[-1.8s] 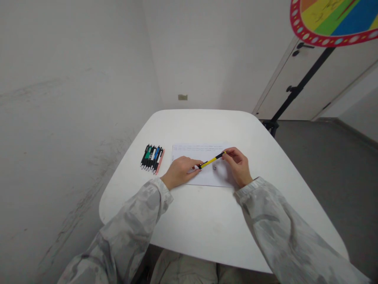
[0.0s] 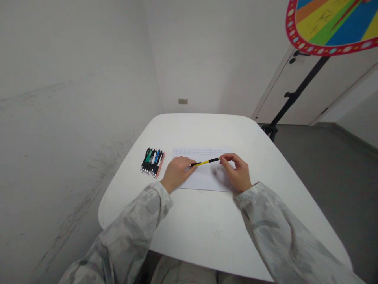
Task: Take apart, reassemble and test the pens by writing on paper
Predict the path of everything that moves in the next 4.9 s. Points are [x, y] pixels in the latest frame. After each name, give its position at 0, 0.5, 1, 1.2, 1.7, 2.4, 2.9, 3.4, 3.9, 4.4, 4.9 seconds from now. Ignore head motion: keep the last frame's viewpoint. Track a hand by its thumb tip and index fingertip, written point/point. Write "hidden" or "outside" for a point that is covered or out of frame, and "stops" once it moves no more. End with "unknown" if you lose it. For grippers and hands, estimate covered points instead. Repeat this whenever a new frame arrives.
small silver pen tip cone: [215, 172] [215, 172] [214, 173] [213, 171] [220, 160] [219, 159] [219, 160] [218, 161] stops
right hand: [221, 158]/[221, 159] [220, 163]/[220, 159] [213, 175]/[214, 174] [214, 172]/[215, 173] [222, 160]/[221, 159] [222, 161]/[220, 159] [222, 161]/[220, 160] [221, 162]/[219, 160] [220, 162]/[219, 161] [221, 161]/[221, 163] [220, 162]/[221, 167]

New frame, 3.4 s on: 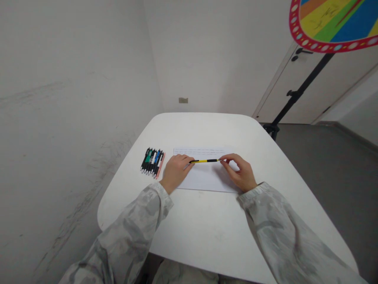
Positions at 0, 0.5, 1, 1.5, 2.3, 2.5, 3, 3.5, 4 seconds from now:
right hand: [222, 162]/[221, 160] [221, 161]/[220, 161] [222, 161]/[222, 163] [222, 162]/[223, 167] [223, 161]/[223, 167] [224, 160]/[224, 168] [223, 162]/[222, 165] [222, 162]/[222, 166] [222, 162]/[226, 170]

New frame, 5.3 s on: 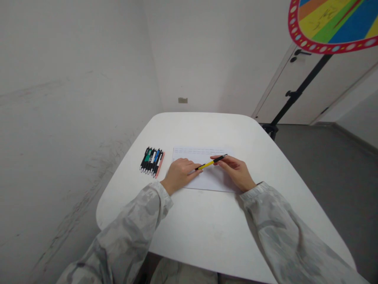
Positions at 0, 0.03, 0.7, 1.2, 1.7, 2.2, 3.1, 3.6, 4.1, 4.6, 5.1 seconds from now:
yellow and black pen: [210, 163] [210, 163] [235, 162] [240, 165] [240, 156] [238, 154] [234, 154] [234, 156] [227, 161] [222, 166] [222, 166]
left hand: [202, 171]/[201, 167] [203, 172]/[201, 167] [203, 193]/[202, 172] [201, 191]/[200, 172] stops
right hand: [217, 162]/[214, 162] [217, 162]/[213, 161] [231, 155]/[234, 159] [237, 158]/[241, 163] [238, 152]/[240, 149] [237, 155]/[232, 154] [226, 166]/[233, 150] [228, 163]/[231, 151] [225, 171]/[222, 157] [220, 177]/[217, 163] [218, 180]/[217, 163]

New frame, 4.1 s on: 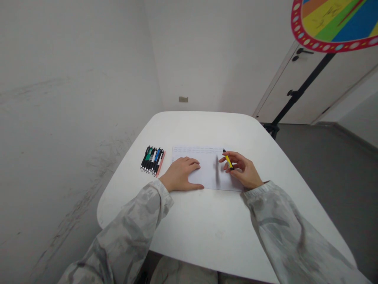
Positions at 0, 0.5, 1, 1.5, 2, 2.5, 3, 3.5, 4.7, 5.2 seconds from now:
yellow and black pen: [228, 160] [224, 165] [223, 165] [245, 154] [234, 149] stops
right hand: [226, 170]/[223, 156] [221, 176]/[218, 162] [219, 179]/[218, 162] [234, 144]/[233, 155] [222, 147]/[226, 151] stops

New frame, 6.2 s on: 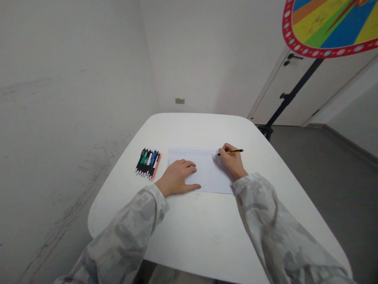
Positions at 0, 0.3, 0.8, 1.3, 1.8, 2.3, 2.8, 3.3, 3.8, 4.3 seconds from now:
yellow and black pen: [230, 152] [230, 152] [231, 153] [231, 152] [237, 153] [237, 159] [233, 160] [240, 167] [238, 167] [237, 167]
right hand: [220, 150]/[224, 155] [219, 151]/[224, 155] [220, 150]/[224, 155] [220, 150]/[225, 155] [225, 146]/[226, 149] [237, 163]/[230, 153] [233, 167]/[229, 152] [237, 162]/[234, 160] [233, 162]/[232, 158] [233, 161]/[232, 158]

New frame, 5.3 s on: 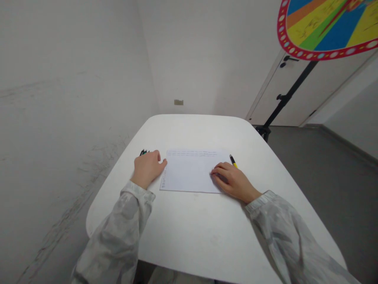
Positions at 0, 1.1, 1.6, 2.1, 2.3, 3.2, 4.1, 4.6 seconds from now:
pink pen: hidden [180, 161] [198, 169] [198, 166] stops
left hand: [165, 160]/[160, 162] [175, 165]/[174, 166] [190, 170]/[190, 170] [193, 168]/[189, 167] stops
right hand: [214, 176]/[210, 177] [216, 174]/[212, 172] [208, 167]/[206, 168] [215, 164]/[212, 164] stops

